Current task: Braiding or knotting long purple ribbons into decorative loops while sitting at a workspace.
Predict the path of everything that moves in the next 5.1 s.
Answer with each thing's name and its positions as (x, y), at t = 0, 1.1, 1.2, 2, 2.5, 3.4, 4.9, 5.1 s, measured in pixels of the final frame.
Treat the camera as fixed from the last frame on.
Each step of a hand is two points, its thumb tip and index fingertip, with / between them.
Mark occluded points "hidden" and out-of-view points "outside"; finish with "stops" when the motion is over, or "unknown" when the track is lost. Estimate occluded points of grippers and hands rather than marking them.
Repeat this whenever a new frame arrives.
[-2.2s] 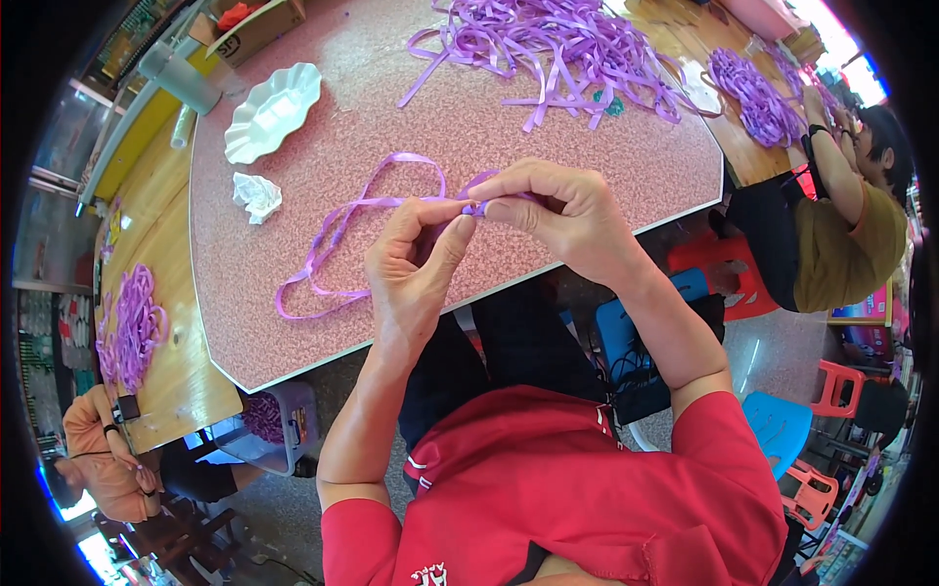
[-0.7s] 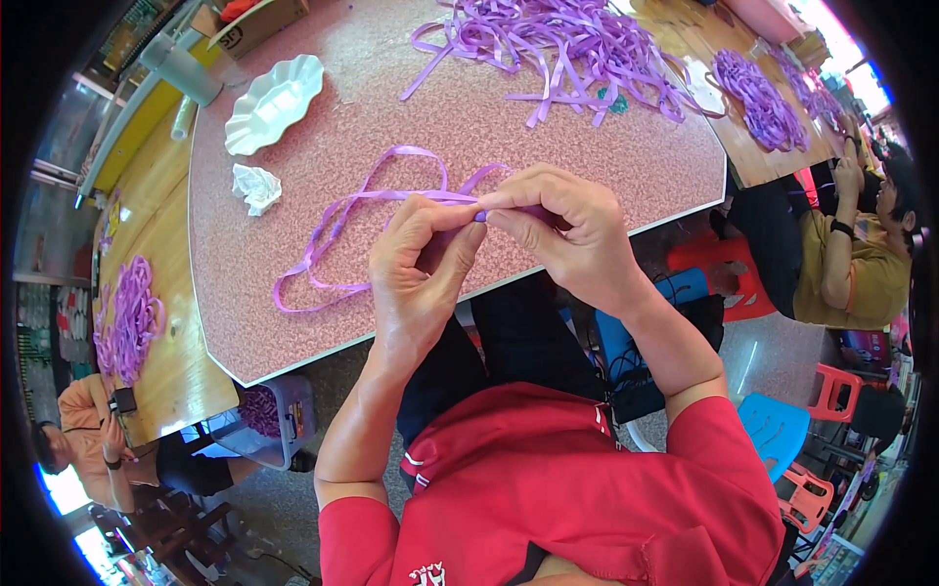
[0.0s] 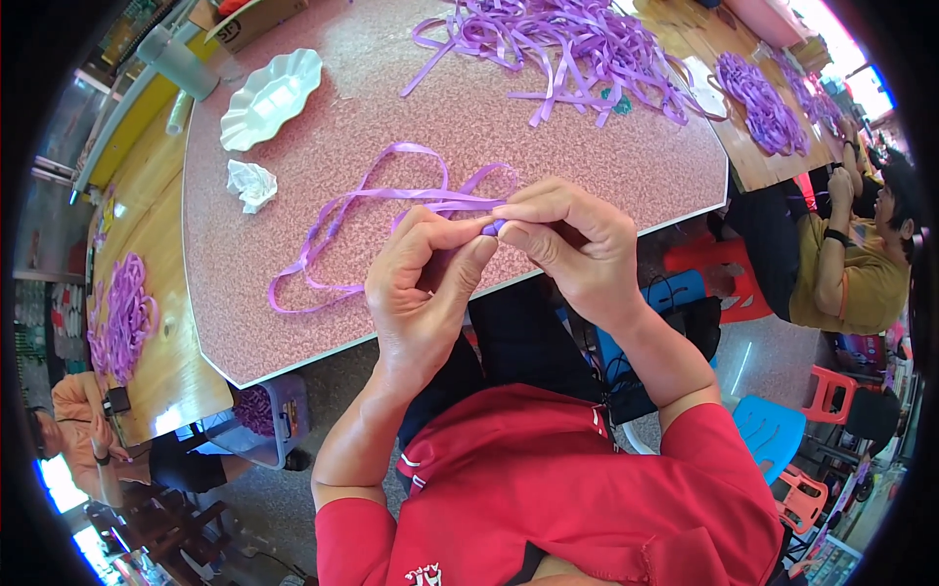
purple ribbon: (445, 195) (456, 194) (455, 193) (467, 196) (491, 196) (526, 193) (495, 193) (499, 193)
left hand: (488, 245)/(482, 233) (484, 237)/(478, 219) (485, 238)/(478, 219) (490, 246)/(483, 226) (500, 245)/(490, 236) (503, 247)/(508, 249) (483, 231)/(483, 224) (492, 241)/(486, 231)
right hand: (509, 232)/(504, 215) (508, 235)/(505, 218) (509, 236)/(503, 218) (506, 238)/(497, 224) (522, 252)/(513, 232) (528, 260)/(534, 235) (511, 247)/(509, 218) (512, 253)/(510, 226)

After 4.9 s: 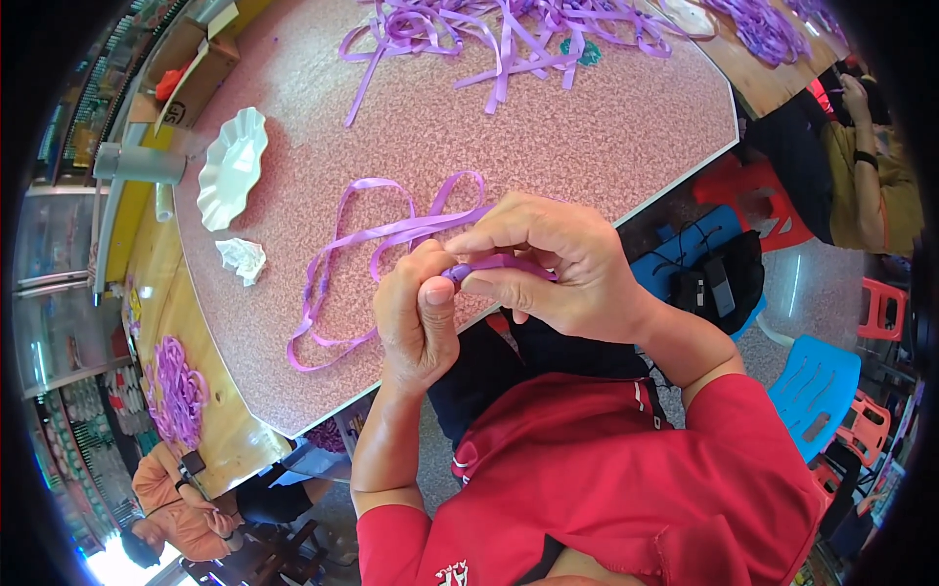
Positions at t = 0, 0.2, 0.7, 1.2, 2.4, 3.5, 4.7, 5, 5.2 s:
purple ribbon: (455, 220) (455, 221) (455, 221) (447, 223) (461, 213) (432, 240) stops
purple ribbon: hidden hidden hidden hidden hidden outside outside outside (557, 43)
left hand: (445, 275)/(453, 256) (456, 286)/(454, 266) (467, 290)/(477, 278) (449, 270)/(460, 258) (452, 249)/(473, 258) (394, 244)/(386, 222) (385, 243)/(377, 223) (389, 209)/(365, 174) (430, 235)/(430, 215)
right hand: (481, 281)/(466, 256) (484, 289)/(469, 267) (480, 298)/(473, 282) (482, 281)/(469, 250) (493, 256)/(483, 231) outside outside (427, 149)/(424, 142) (471, 206)/(468, 193)

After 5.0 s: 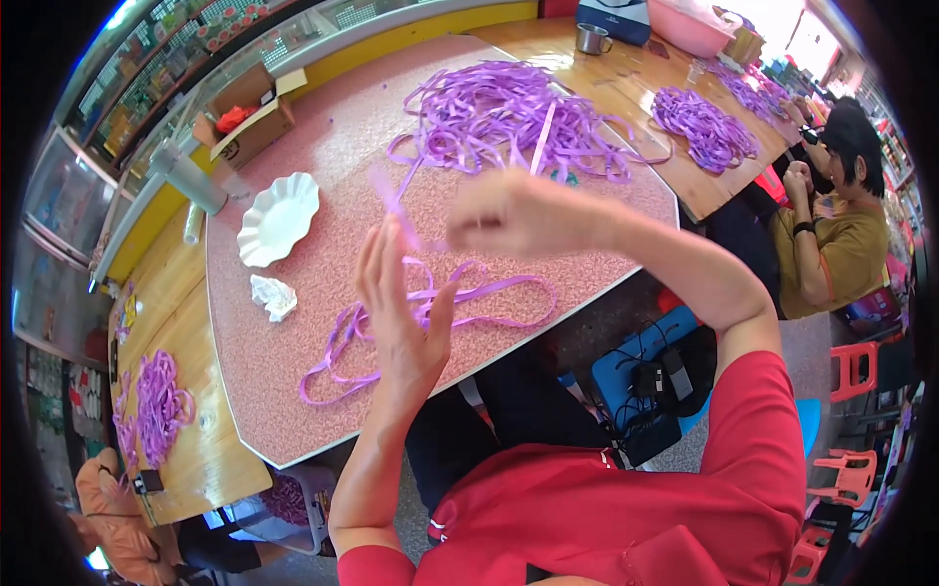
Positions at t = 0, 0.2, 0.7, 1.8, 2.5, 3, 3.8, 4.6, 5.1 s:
purple ribbon: (541, 144) (550, 177) (531, 206) (530, 209) (524, 217) (533, 236) (521, 247) (505, 248) (511, 242)
left hand: (433, 271)/(423, 243) (451, 299)/(451, 286) (416, 300)/(417, 305) (353, 243)/(354, 260) (423, 283)/(426, 286) (436, 294)/(447, 303) (436, 308)/(427, 302) (431, 308)/(432, 304) (426, 303)/(443, 295)
right hand: (463, 236)/(460, 232) (485, 278)/(484, 269) (456, 254)/(445, 240) (429, 239)/(420, 230) (448, 284)/(440, 272) (465, 303)/(455, 290) (454, 301)/(454, 300) (450, 301)/(447, 300) (459, 304)/(454, 297)

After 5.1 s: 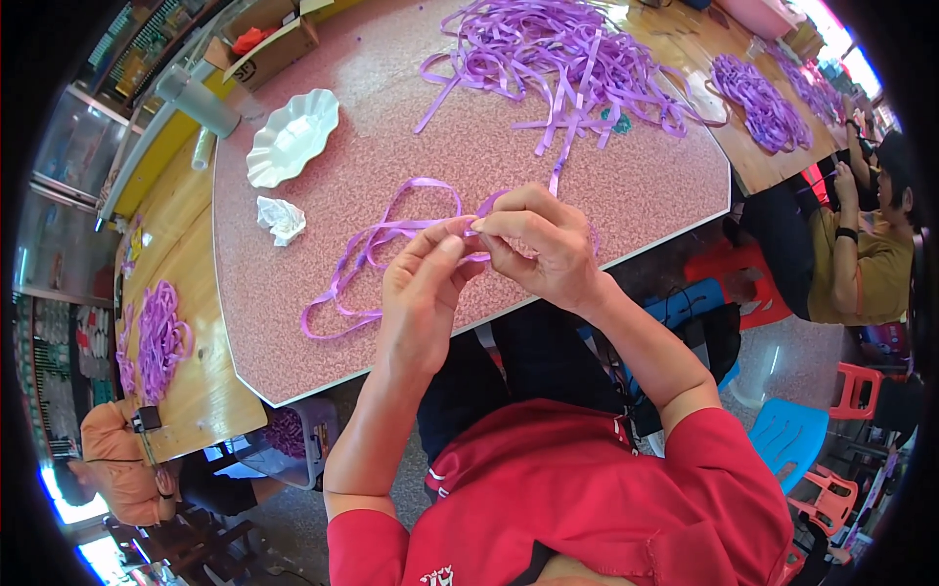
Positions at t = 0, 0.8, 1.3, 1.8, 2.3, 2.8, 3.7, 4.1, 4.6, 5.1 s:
purple ribbon: (558, 173) (553, 181) (555, 180) (567, 175) (568, 175) (571, 176) (572, 176) (572, 179) (570, 178) (573, 189)
left hand: (451, 231)/(472, 224) (473, 233)/(465, 220) (479, 240)/(469, 229) (480, 239)/(470, 235) (485, 241)/(475, 236) (490, 246)/(477, 243) (492, 250)/(483, 247) (493, 252)/(484, 248) (493, 257)/(481, 244) (481, 297)/(472, 294)
right hand: (489, 237)/(486, 227) (494, 228)/(486, 229) (497, 227)/(487, 233) (506, 237)/(500, 225) (512, 243)/(504, 228) (515, 247)/(505, 229) (520, 249)/(511, 232) (517, 254)/(510, 237) (525, 251)/(522, 243) (512, 281)/(517, 276)

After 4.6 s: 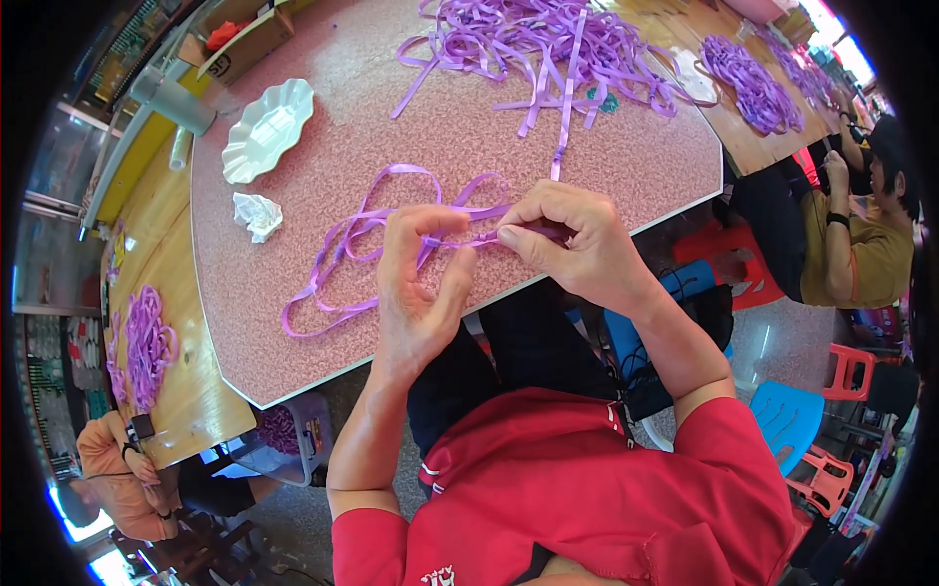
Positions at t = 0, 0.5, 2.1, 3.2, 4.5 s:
purple ribbon: (558, 158) (561, 170) (605, 164) (576, 154) (593, 156)
left hand: (478, 244)/(464, 230) (466, 286)/(456, 283) (443, 242)/(449, 243) (281, 156)/(266, 147) (430, 217)/(451, 236)
right hand: (511, 237)/(508, 227) (498, 268)/(503, 263) (499, 203)/(482, 155) (432, 189)/(430, 183) (462, 230)/(454, 214)

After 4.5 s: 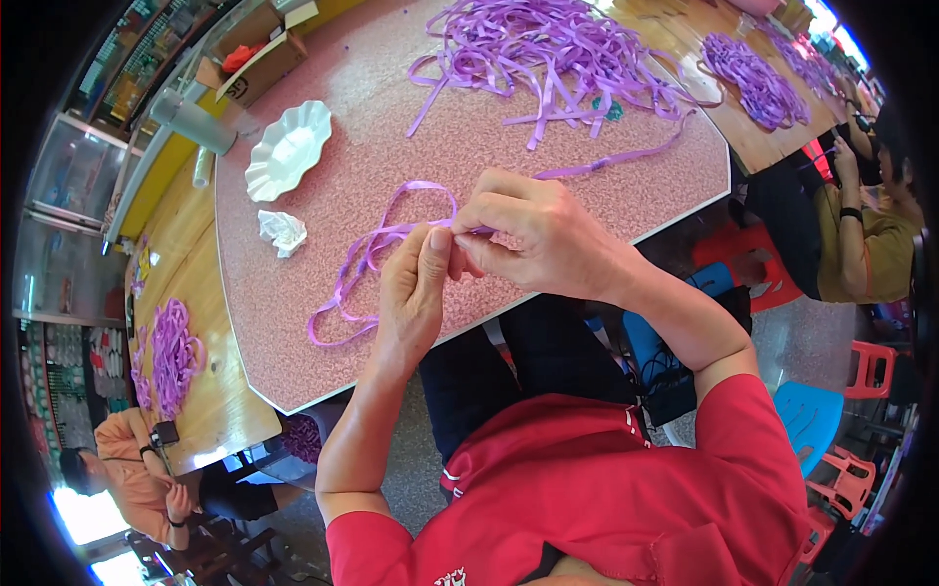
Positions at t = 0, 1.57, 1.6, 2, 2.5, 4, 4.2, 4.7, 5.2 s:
left hand: (441, 233)/(462, 251) (455, 261)/(454, 255) (454, 261)/(451, 254) (425, 249)/(426, 243) (427, 241)/(435, 233) (446, 240)/(438, 223) (447, 242)/(440, 232) (463, 245)/(447, 239) (468, 249)/(456, 242)
right hand: (471, 244)/(462, 229) (458, 234)/(465, 250) (457, 234)/(462, 250) (454, 236)/(447, 230) (471, 244)/(459, 235) (467, 214)/(457, 228) (470, 223)/(457, 229) (484, 238)/(478, 232) (484, 239)/(479, 238)

